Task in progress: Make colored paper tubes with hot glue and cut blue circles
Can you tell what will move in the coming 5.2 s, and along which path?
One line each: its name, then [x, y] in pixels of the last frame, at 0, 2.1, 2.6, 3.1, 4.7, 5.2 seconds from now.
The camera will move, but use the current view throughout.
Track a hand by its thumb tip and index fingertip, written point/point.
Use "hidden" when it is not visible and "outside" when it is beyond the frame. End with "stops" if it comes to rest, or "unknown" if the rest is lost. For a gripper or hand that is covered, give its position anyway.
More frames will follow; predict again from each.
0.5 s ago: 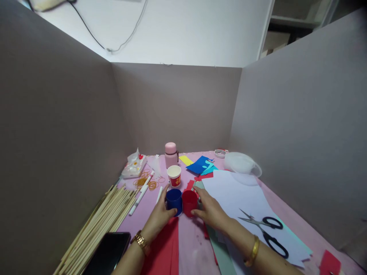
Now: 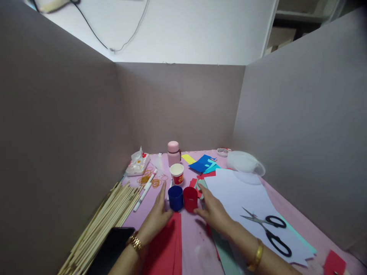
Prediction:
gray-green paper strip: hidden hidden [156, 272] [151, 267] stops
red paper strips: [166, 246] hidden [143, 251] [138, 260] stops
right hand: [198, 209]/[198, 183] outside outside outside outside outside

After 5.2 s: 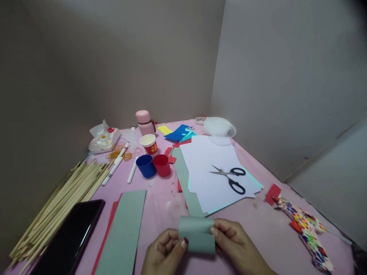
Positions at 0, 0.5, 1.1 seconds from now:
right hand: [212, 228]/[203, 242] [207, 228]/[207, 240] [208, 228]/[209, 235]

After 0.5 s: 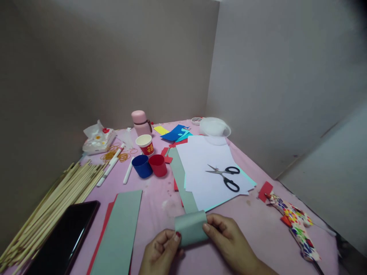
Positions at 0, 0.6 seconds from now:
left hand: [182, 232]/[180, 250] [184, 249]/[187, 254]

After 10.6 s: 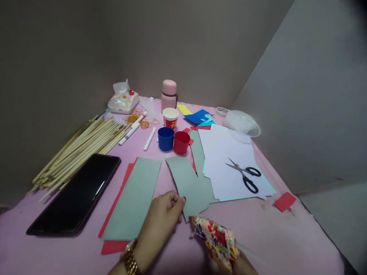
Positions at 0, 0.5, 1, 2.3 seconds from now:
left hand: [186, 197]/[181, 213] [187, 196]/[181, 212] [187, 197]/[181, 212] [216, 247]/[217, 236]

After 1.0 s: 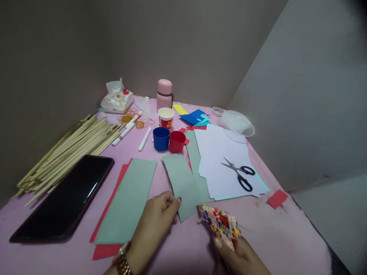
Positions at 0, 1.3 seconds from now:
left hand: [183, 197]/[177, 214] [211, 247]/[213, 236]

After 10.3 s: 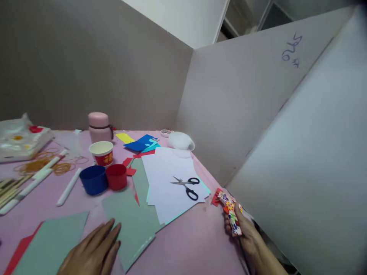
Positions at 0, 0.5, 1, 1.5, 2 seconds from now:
gray-green paper strip: hidden [131, 233] [130, 231] [149, 261] [158, 242]
floral-patterned hot glue gun: [230, 210] [230, 213] [230, 215] [230, 219] [230, 219]

